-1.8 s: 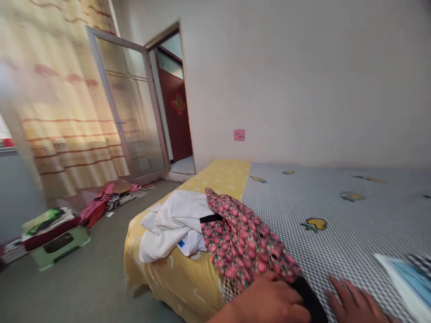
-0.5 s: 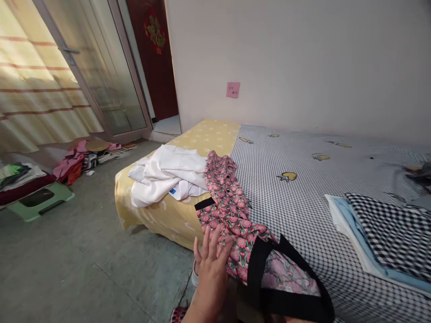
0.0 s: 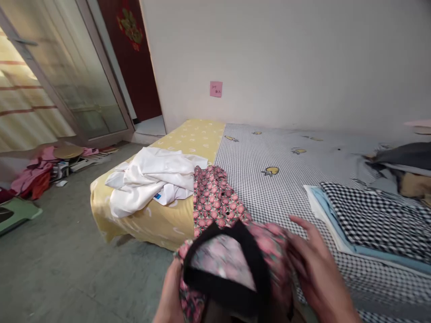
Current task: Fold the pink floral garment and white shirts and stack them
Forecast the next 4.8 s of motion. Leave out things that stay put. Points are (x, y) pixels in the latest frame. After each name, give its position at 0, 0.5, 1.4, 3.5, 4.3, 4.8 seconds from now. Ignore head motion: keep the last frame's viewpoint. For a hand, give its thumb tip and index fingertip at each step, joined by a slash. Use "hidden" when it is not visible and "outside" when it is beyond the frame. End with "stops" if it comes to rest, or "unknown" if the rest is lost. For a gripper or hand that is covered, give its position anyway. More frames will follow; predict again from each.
pink floral garment with black trim: (226, 229) (209, 233) (207, 224) hidden (249, 227) (249, 228)
left hand: (195, 259)/(202, 250) (178, 264)/(183, 259) (178, 251)/(175, 250) (173, 234)/(174, 239) (197, 232)/(194, 231) unknown
right hand: (286, 239)/(290, 225) (244, 266)/(245, 241) (257, 228)/(247, 223) unknown

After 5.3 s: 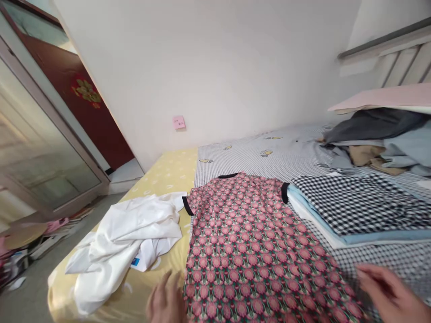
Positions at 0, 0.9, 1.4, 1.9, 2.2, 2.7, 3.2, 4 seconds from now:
pink floral garment with black trim: (249, 247) (249, 247) (249, 247) (235, 219) (234, 218) (236, 215) stops
left hand: (174, 294)/(178, 273) (219, 230)/(217, 218) (222, 230)/(219, 217) unknown
right hand: (354, 271)/(352, 267) (258, 193)/(267, 187) (248, 216)/(246, 206) stops

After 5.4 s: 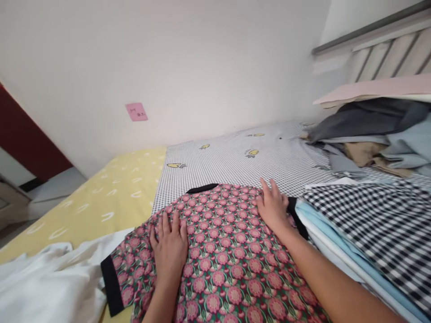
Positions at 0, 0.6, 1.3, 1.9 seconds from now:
right hand: (260, 194)/(260, 179) (234, 202)/(232, 192) (291, 304)/(267, 275) (282, 303)/(262, 271)

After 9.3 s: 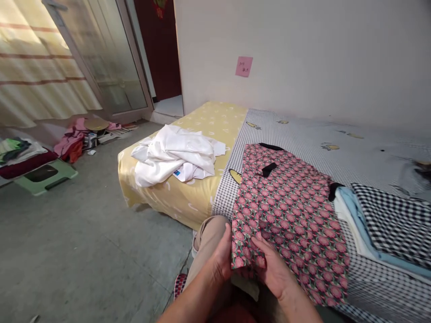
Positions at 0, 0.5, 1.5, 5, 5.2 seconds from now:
pink floral garment with black trim: (286, 211) (288, 211) (291, 217) (279, 217) (274, 215)
left hand: (233, 221)/(254, 225) (244, 237)/(249, 238) (249, 244)/(249, 245) (270, 262)/(270, 236) (295, 299)/(309, 260)
right hand: (248, 238)/(248, 231) (247, 245)/(243, 237) (254, 262)/(249, 260) (332, 291)/(325, 279) (334, 287)/(326, 273)

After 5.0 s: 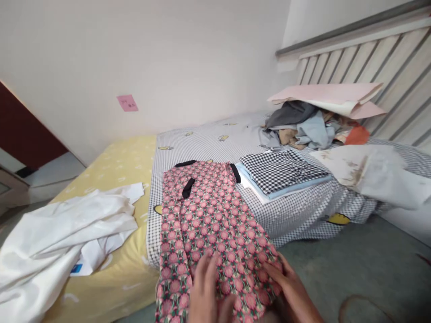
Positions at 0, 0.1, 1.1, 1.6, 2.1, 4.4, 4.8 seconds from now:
pink floral garment with black trim: (210, 231) (206, 232) (205, 218) (193, 216) hidden (192, 219) (192, 219)
left hand: (219, 288)/(209, 259) (254, 298)/(244, 250) unknown
right hand: (264, 263)/(261, 252) (259, 263)/(256, 249) (227, 167)/(230, 170) (179, 190)/(179, 184) (252, 229)/(250, 229) (203, 197)/(206, 185) (200, 205)/(199, 196)

